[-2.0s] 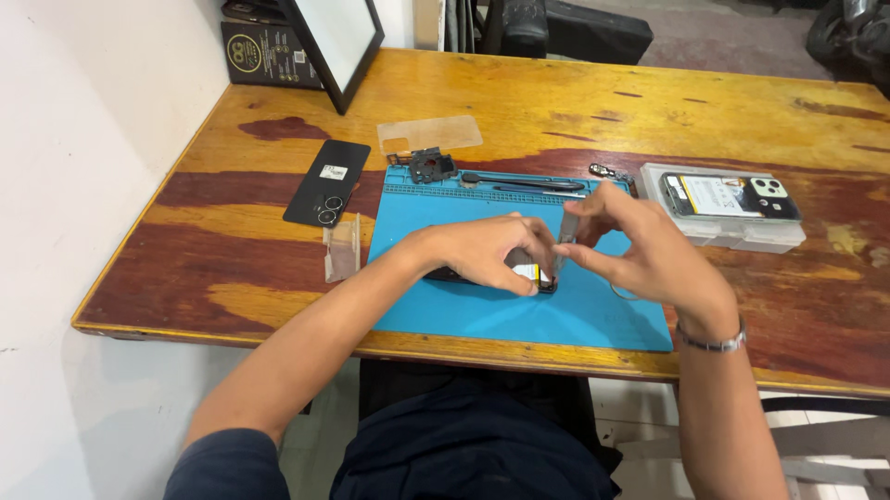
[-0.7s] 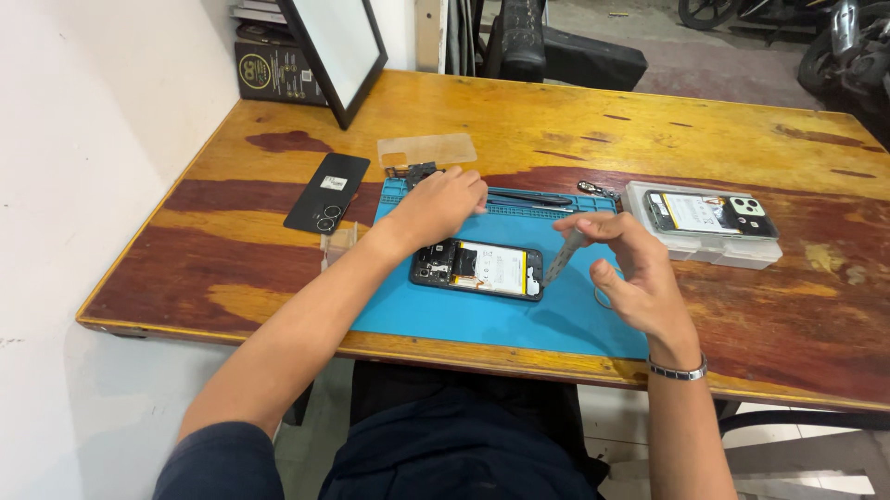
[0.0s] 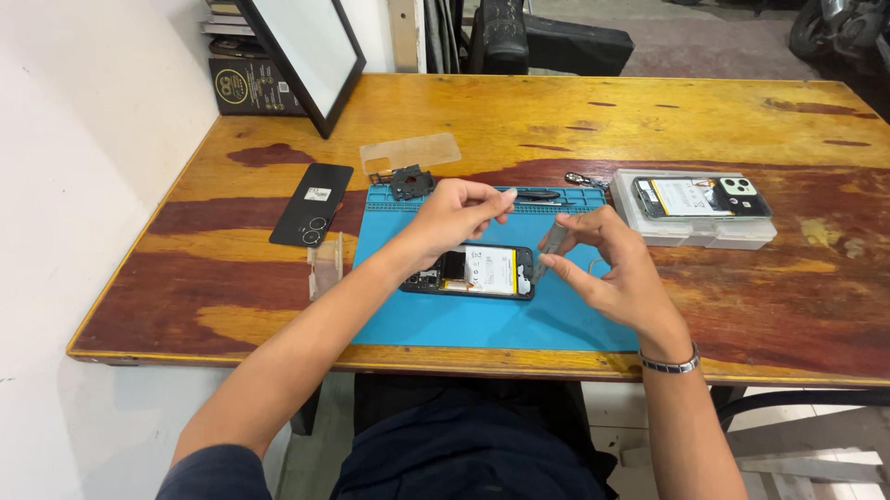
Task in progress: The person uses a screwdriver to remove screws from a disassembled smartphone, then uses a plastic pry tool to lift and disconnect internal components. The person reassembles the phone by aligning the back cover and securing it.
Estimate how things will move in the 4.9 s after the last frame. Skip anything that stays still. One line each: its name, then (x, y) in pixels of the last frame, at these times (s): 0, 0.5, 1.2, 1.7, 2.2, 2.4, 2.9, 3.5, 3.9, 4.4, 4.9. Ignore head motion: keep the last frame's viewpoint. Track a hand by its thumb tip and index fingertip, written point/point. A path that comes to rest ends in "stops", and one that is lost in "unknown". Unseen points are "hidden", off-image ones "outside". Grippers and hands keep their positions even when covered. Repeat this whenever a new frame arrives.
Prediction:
gray precision screwdriver: (549, 247) (588, 216) (586, 218) (586, 217) (569, 226) (560, 227) (556, 230) (538, 230) (532, 221) (548, 211) (543, 213)
left hand: (512, 197)/(509, 217) (524, 209)/(520, 234) (524, 209)/(523, 234) (526, 214)/(520, 236) (531, 223)/(529, 252) (533, 223)/(527, 255) (536, 224)/(528, 257) (538, 219)/(528, 253) (518, 179)/(526, 217) (511, 178)/(524, 217) (508, 177)/(521, 218)
right hand: (548, 263)/(560, 224) (590, 222)/(638, 211) (589, 223)/(634, 213) (590, 223)/(636, 214) (573, 227)/(606, 198) (561, 230)/(587, 200) (556, 230)/(582, 210) (543, 234)/(562, 210) (544, 234)/(543, 199) (561, 208)/(568, 189) (557, 220)/(559, 187)

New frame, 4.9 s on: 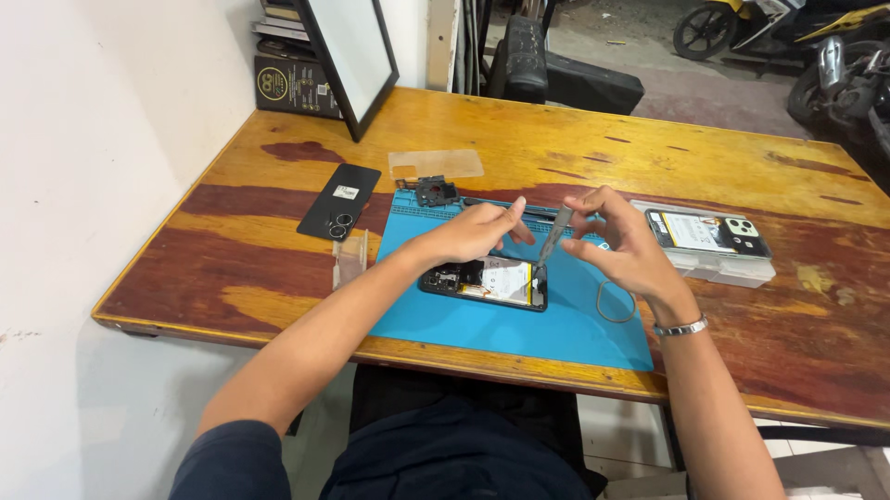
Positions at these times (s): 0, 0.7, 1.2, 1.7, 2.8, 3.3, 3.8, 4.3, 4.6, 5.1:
gray precision screwdriver: (553, 237) (556, 236) (553, 235) (555, 235) (631, 185) (650, 183) (625, 195) (621, 197) stops
black-handled cleaning brush: (526, 208) (526, 208) (526, 208) (526, 208) (519, 209) (488, 172) (506, 205) (514, 237) stops
left hand: (523, 202)/(530, 241) (478, 160)/(473, 182) (485, 200)/(467, 208) (479, 197)/(463, 204) (455, 199)/(451, 185) (443, 166)/(439, 161) (466, 192)/(465, 189) (449, 194)/(447, 189) (461, 195)/(453, 194) (493, 224)/(480, 216)
right hand: (565, 246)/(570, 216) (558, 239)/(573, 214) (556, 243)/(567, 214) (555, 237)/(570, 213) (635, 179)/(660, 155) (657, 176)/(680, 154) (631, 183)/(652, 157) (626, 185)/(644, 160) (623, 186)/(643, 159) (611, 194)/(624, 163)

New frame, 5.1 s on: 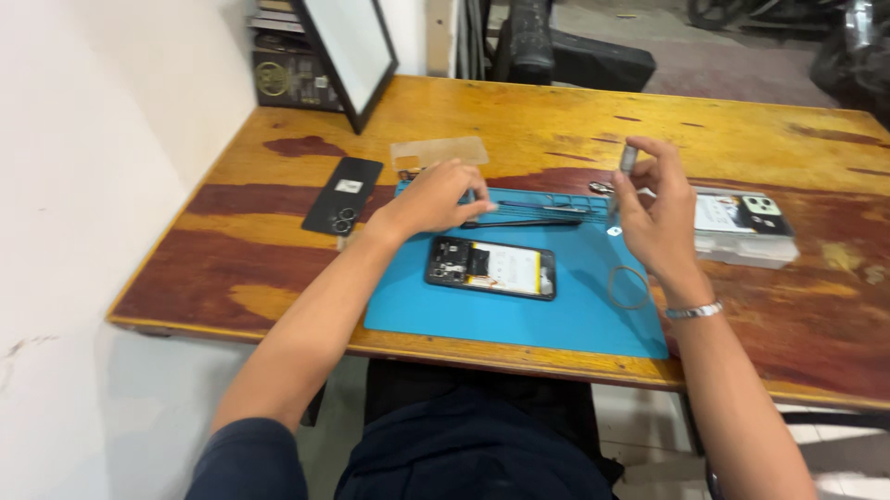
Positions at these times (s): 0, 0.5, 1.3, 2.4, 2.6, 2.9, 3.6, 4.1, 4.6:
opened smartphone with exposed battery: (491, 268) (491, 268) (491, 268) (491, 268) (491, 268) (491, 268) (491, 268) (483, 271) (453, 274)
gray precision screwdriver: (622, 181) (539, 216) (539, 227) (534, 234) (531, 233) (533, 224) (569, 230) (551, 246) (551, 246)
black-handled cleaning brush: (521, 222) (521, 222) (521, 222) (521, 222) (521, 222) (521, 222) (538, 206) (588, 237) (561, 266)
left hand: (496, 211)/(483, 203) (483, 191)/(469, 187) (443, 138)/(436, 162) (376, 195)/(339, 173) (378, 194)/(340, 171) (423, 177)/(397, 152) (499, 216)/(496, 210) (493, 302)/(501, 246) (465, 304)/(473, 250)
right hand: (617, 174)/(630, 141) (580, 205)/(585, 166) (563, 223)/(568, 189) (555, 238)/(562, 194) (546, 233)/(561, 193) (559, 216)/(561, 173) (551, 231)/(558, 196) (592, 216)/(629, 231) (566, 243)/(600, 253)

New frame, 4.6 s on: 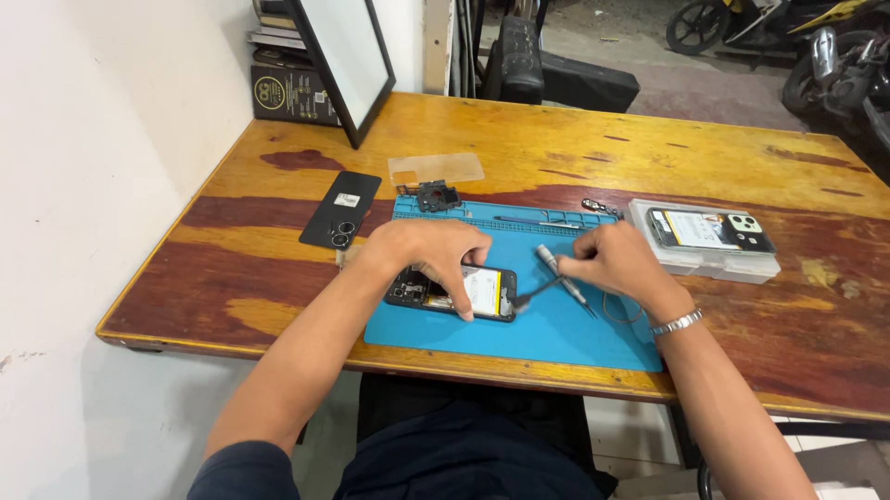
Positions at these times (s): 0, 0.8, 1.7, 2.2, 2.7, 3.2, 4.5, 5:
black-handled cleaning brush: (553, 282) (552, 291) (551, 283) (514, 285) (516, 284) (530, 255) (463, 249) (459, 250)
left hand: (461, 320)/(468, 267) (466, 317)/(470, 263) (428, 286)/(429, 251) (429, 284)/(429, 252) (436, 285)/(429, 254) (450, 306)/(413, 262) (421, 246)/(405, 248) (436, 247)/(403, 251)
right hand: (558, 260)/(591, 270) (558, 266)/(588, 269) (561, 263)/(591, 267) (521, 260)/(558, 266) (527, 261)/(564, 269) (539, 238)/(571, 257) (473, 232)/(509, 248) (474, 232)/(508, 249)

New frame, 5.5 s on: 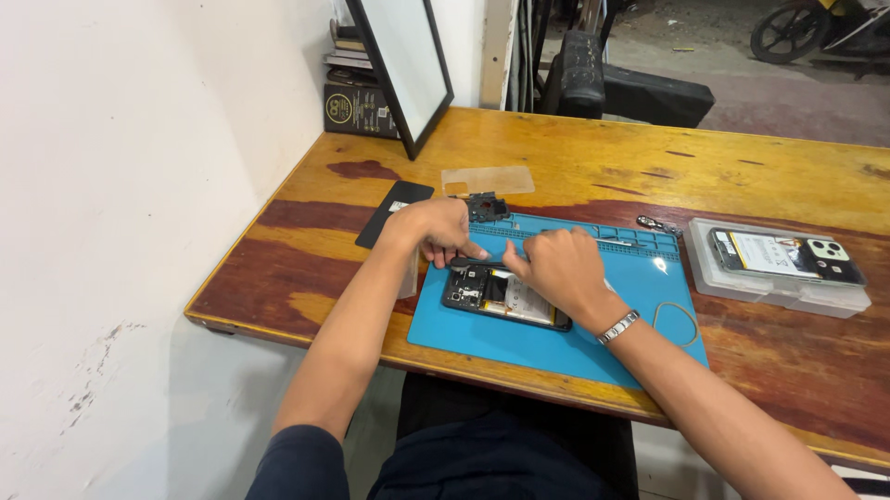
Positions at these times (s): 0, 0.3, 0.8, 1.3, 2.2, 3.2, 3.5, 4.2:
black-handled cleaning brush: (495, 264) (496, 289) (497, 289) (501, 292) (501, 269) (487, 303) (507, 283) (532, 266)
left hand: (485, 262)/(454, 259) (489, 261)/(456, 258) (488, 262)/(457, 259) (488, 262)/(454, 260) (490, 261)/(455, 258) (491, 256)/(455, 258) (492, 256)/(454, 258) (479, 280)/(459, 259)
right hand: (503, 247)/(538, 265) (507, 269)/(541, 278) (507, 272)/(534, 283) (512, 269)/(545, 280) (509, 254)/(542, 271) (500, 278)/(536, 283) (520, 263)/(558, 278) (547, 248)/(581, 265)

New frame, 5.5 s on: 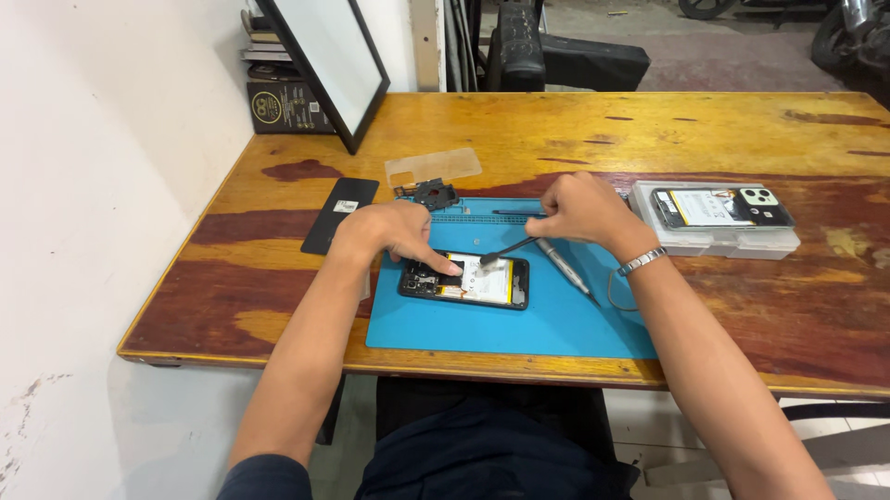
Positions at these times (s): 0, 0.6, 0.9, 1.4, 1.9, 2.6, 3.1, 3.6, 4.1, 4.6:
opened smartphone with exposed battery: (464, 279) (463, 279) (463, 275) (465, 266) (461, 276) (459, 279) (460, 280) (459, 286) (464, 256) (450, 207)
black-handled cleaning brush: (524, 243) (504, 226) (507, 213) (486, 212) (476, 248) (473, 254) (471, 254) (465, 249) (474, 236) (474, 215)
left hand: (450, 278)/(409, 256) (429, 305)/(418, 240) (424, 307)/(421, 244) (428, 285)/(426, 233) (426, 301)/(410, 256) (429, 304)/(410, 257) (426, 303)/(411, 257) (422, 305)/(406, 258) (437, 266)/(434, 207) (425, 145)/(458, 139)
right hand: (529, 226)/(566, 228) (514, 210)/(552, 224) (521, 196)/(559, 220) (481, 251)/(504, 240) (491, 308)/(505, 248) (492, 316)/(505, 258) (489, 319)/(505, 262) (483, 319)/(511, 269) (479, 272)/(491, 241) (467, 222)/(473, 227)

